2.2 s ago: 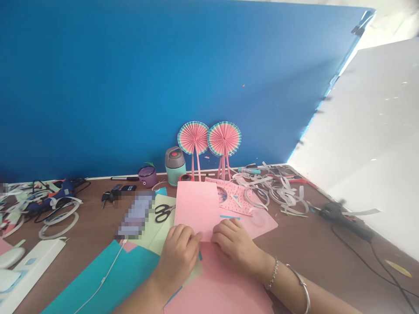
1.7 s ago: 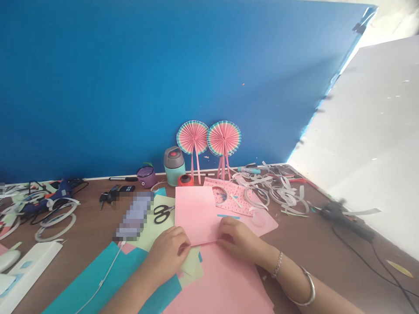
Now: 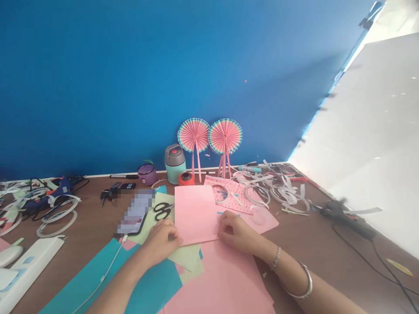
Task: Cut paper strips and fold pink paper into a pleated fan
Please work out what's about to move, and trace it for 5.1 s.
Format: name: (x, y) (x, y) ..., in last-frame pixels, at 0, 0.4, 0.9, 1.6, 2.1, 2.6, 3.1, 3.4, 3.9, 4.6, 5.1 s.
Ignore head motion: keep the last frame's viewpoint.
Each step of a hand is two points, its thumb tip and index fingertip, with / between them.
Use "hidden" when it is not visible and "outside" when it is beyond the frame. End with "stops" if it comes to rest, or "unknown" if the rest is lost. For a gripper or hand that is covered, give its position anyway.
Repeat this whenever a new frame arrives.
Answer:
pink paper sheet with teal edge strips: (195, 215) (195, 215) (195, 215) (195, 214) (195, 215) (195, 215) (195, 215) (195, 215) (198, 198) (201, 200) (187, 213)
left hand: (181, 238)/(176, 247) (177, 240)/(176, 248) (177, 241)/(175, 248) (178, 247)/(204, 245) (172, 242)/(192, 249) (171, 243)/(184, 252) (175, 242)/(183, 249) (176, 241)/(184, 248) (170, 229)/(170, 236) (174, 232)/(177, 240) (184, 232)/(191, 224)
right hand: (224, 234)/(226, 238) (225, 234)/(227, 237) (224, 234)/(228, 238) (223, 235)/(205, 237) (228, 241)/(216, 245) (232, 241)/(217, 240) (223, 235)/(216, 238) (227, 235)/(219, 235) (225, 217)/(229, 221) (233, 210)/(237, 215) (218, 246)/(214, 243)

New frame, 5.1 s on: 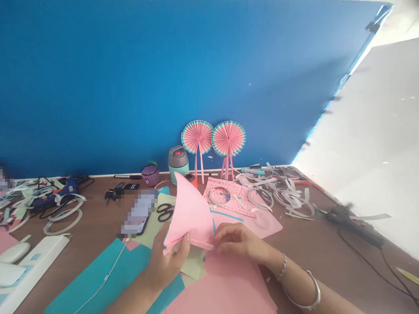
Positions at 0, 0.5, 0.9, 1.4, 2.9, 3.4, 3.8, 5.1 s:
pink paper sheet with teal edge strips: (190, 215) (184, 211) (195, 216) (199, 220) stops
left hand: (187, 234)/(194, 225) (189, 235)/(205, 223) (201, 240)/(201, 238) (187, 245)/(190, 255) (181, 244)/(183, 252) (179, 245)/(183, 252) (179, 242)/(183, 250) (170, 239)/(179, 253)
right hand: (221, 249)/(217, 245) (216, 270)/(216, 258) (223, 232)/(220, 238) (230, 244)/(228, 246) (229, 244)/(223, 245) (230, 244)/(224, 247) (230, 244)/(225, 247) (233, 246)/(225, 251)

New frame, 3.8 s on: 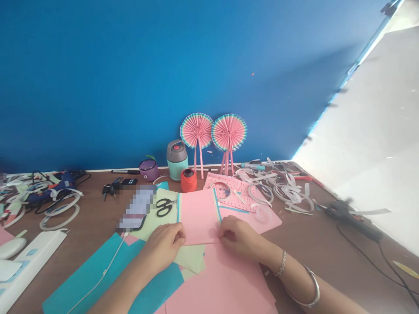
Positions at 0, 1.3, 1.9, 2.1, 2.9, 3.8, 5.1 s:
pink paper sheet with teal edge strips: (198, 217) (199, 217) (192, 211) (192, 208) (204, 211) (204, 215) (203, 215)
left hand: (178, 237)/(182, 245) (169, 234)/(178, 248) (197, 232)/(196, 244) (191, 227)/(188, 244) (194, 234)/(199, 239) (185, 240)/(194, 246) (184, 235)/(188, 240)
right hand: (229, 239)/(224, 242) (232, 241)/(224, 246) (219, 245)/(214, 246) (220, 251)/(212, 252) (227, 233)/(223, 239) (237, 235)/(230, 238) (233, 231)/(229, 235)

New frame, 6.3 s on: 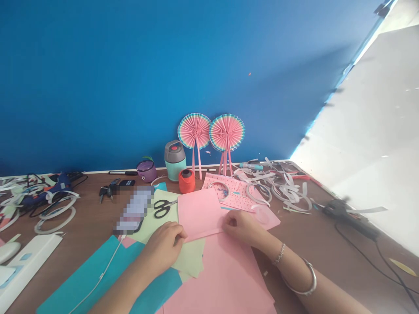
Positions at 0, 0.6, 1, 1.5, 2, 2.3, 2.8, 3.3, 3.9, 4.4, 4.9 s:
pink paper sheet with teal edge strips: (200, 215) (199, 213) (199, 213) (200, 214) (199, 204) (202, 209) (181, 208) (197, 214) stops
left hand: (180, 238)/(185, 245) (178, 245)/(206, 236) (178, 242)/(197, 241) (174, 234)/(189, 239) (191, 234)/(194, 229) (192, 232)/(197, 242) (172, 227)/(181, 228) (192, 236)/(194, 243) (181, 233)/(187, 237) stops
right hand: (229, 227)/(231, 231) (225, 229)/(211, 231) (224, 233)/(213, 237) (233, 233)/(217, 234) (221, 231)/(218, 227) (213, 246)/(208, 246) (234, 241)/(232, 236) (223, 234)/(220, 239) (223, 228)/(218, 232) stops

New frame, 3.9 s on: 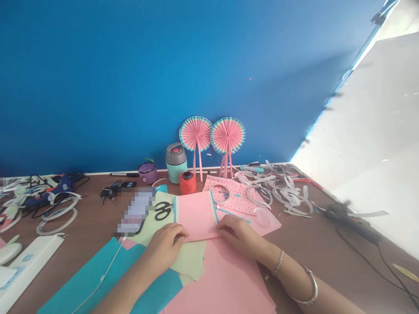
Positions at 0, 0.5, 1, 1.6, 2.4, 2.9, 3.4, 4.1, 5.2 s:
pink paper sheet with teal edge strips: (196, 216) (196, 217) (195, 217) (196, 217) (196, 216) (202, 205) (201, 210) (201, 215) (199, 217)
left hand: (182, 236)/(188, 240) (183, 234)/(188, 237) (181, 233)/(187, 238) (179, 235)/(189, 242) (168, 240)/(187, 248) (174, 225)/(179, 228) unknown
right hand: (223, 230)/(219, 235) (223, 229)/(219, 235) (224, 230)/(220, 235) (223, 230)/(217, 232) (229, 236)/(217, 240) (225, 225)/(218, 224) (224, 248)/(212, 245) (226, 230)/(221, 234) (228, 229)/(221, 232)

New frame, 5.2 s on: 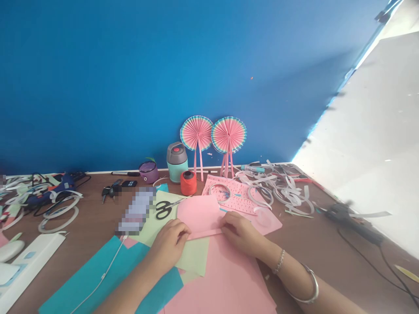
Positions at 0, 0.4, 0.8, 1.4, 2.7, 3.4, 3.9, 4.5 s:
pink paper sheet with teal edge strips: (200, 216) (199, 217) (199, 216) (200, 217) (192, 211) (196, 218) stops
left hand: (186, 233)/(191, 238) (186, 234)/(191, 238) (184, 236)/(195, 234) (180, 237)/(194, 244) (184, 229)/(199, 215) (186, 237)/(190, 246) (182, 231)/(186, 236) (181, 231)/(187, 235)
right hand: (228, 229)/(221, 232) (229, 230)/(222, 232) (226, 229)/(218, 229) (230, 235)/(218, 239) (221, 249)/(212, 243) (222, 233)/(216, 237) (225, 228)/(220, 232) (226, 228)/(220, 232)

